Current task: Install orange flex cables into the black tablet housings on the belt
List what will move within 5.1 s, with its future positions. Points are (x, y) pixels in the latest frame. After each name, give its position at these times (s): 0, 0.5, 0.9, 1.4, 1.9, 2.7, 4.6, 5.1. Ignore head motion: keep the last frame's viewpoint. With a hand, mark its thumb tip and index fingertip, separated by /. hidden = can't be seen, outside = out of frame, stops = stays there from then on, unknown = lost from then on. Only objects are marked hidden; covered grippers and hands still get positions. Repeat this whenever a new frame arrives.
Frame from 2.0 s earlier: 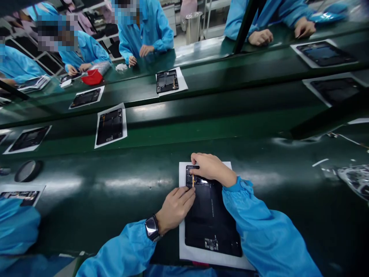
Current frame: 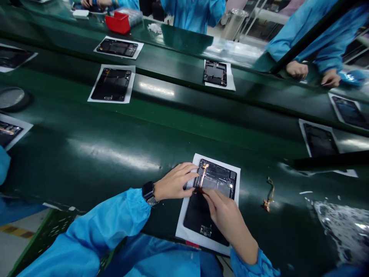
black tablet housing on white sheet: (210, 200) (210, 200) (210, 200) (210, 200) (210, 200) (204, 198) (168, 103) (168, 103)
black tablet housing on white sheet: (321, 143) (321, 143) (321, 143) (321, 143) (321, 143) (321, 143) (300, 131) (270, 149)
orange flex cable: (204, 176) (202, 177) (203, 177) (202, 177) (202, 179) (159, 93) stops
left hand: (194, 188)/(202, 177) (193, 201)/(202, 174) (193, 202)/(203, 174) (194, 200)/(202, 173) (199, 193)/(205, 173) (210, 163)/(206, 164) (286, 154)/(285, 148) (248, 159)/(249, 157)
right hand: (207, 196)/(200, 192) (206, 196)/(199, 190) (202, 195)/(194, 192) (204, 195)/(196, 192) (228, 192)/(225, 187) (269, 207)/(263, 205) unknown

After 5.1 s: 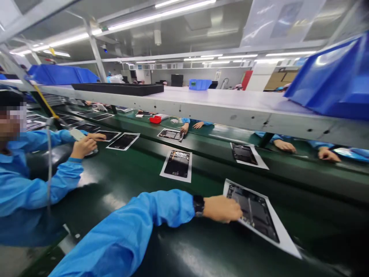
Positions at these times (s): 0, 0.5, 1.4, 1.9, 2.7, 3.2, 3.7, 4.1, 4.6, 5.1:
black tablet housing on white sheet: (253, 212) (199, 264) (201, 268) stops
left hand: (233, 220)/(235, 219) outside/(186, 267) (185, 231)/(190, 229) (189, 233)/(194, 231) (190, 232)/(193, 232) (189, 234)/(193, 234) (189, 237)/(195, 237) stops

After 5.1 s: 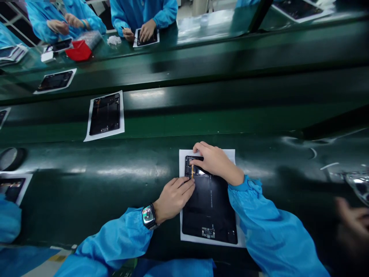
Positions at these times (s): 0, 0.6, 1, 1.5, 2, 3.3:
left hand: (191, 191)/(196, 186) (196, 195)/(195, 187) (190, 199)/(194, 191) (185, 198)/(190, 182) (188, 202)/(188, 182) (188, 203)/(189, 184)
right hand: (192, 162)/(195, 153) (194, 159)/(196, 153) (206, 173)/(205, 176) (198, 194)/(192, 194) (189, 197)/(187, 194) (189, 195)/(188, 195)

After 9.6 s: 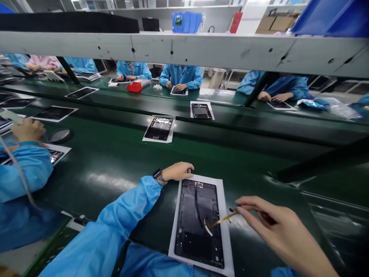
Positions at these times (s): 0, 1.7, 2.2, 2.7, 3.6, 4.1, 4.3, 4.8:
black tablet housing with black cable on white sheet: (199, 222) (192, 213) (195, 213) (199, 214) stops
orange flex cable: (222, 220) hidden hidden (203, 215) (191, 182) stops
left hand: (194, 176)/(195, 171) (177, 257)/(183, 263) unknown

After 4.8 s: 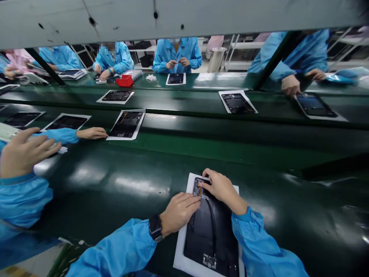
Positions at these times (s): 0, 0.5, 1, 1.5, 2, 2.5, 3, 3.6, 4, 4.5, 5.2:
black tablet housing with black cable on white sheet: (210, 226) (210, 226) (210, 226) (210, 226) (210, 226) (210, 226) (210, 226) (210, 226) (210, 226) (210, 226) (210, 217)
left hand: (197, 207)/(200, 205) (198, 210)/(202, 207) (199, 211)/(201, 209) (200, 215)/(202, 208) (196, 216)/(201, 211) (193, 219)/(199, 194) (192, 217)/(198, 195) (193, 218)/(199, 194) (193, 221)/(199, 194) (193, 220)/(199, 194) (208, 181)/(207, 177)
right hand: (201, 183)/(204, 178) (202, 183)/(205, 177) (201, 183)/(206, 177) (206, 180)/(207, 176) (212, 188)/(214, 191) (202, 214)/(199, 215) (200, 216)/(197, 213) (200, 217)/(191, 214) (208, 217)/(199, 214) (199, 216)/(192, 213) outside

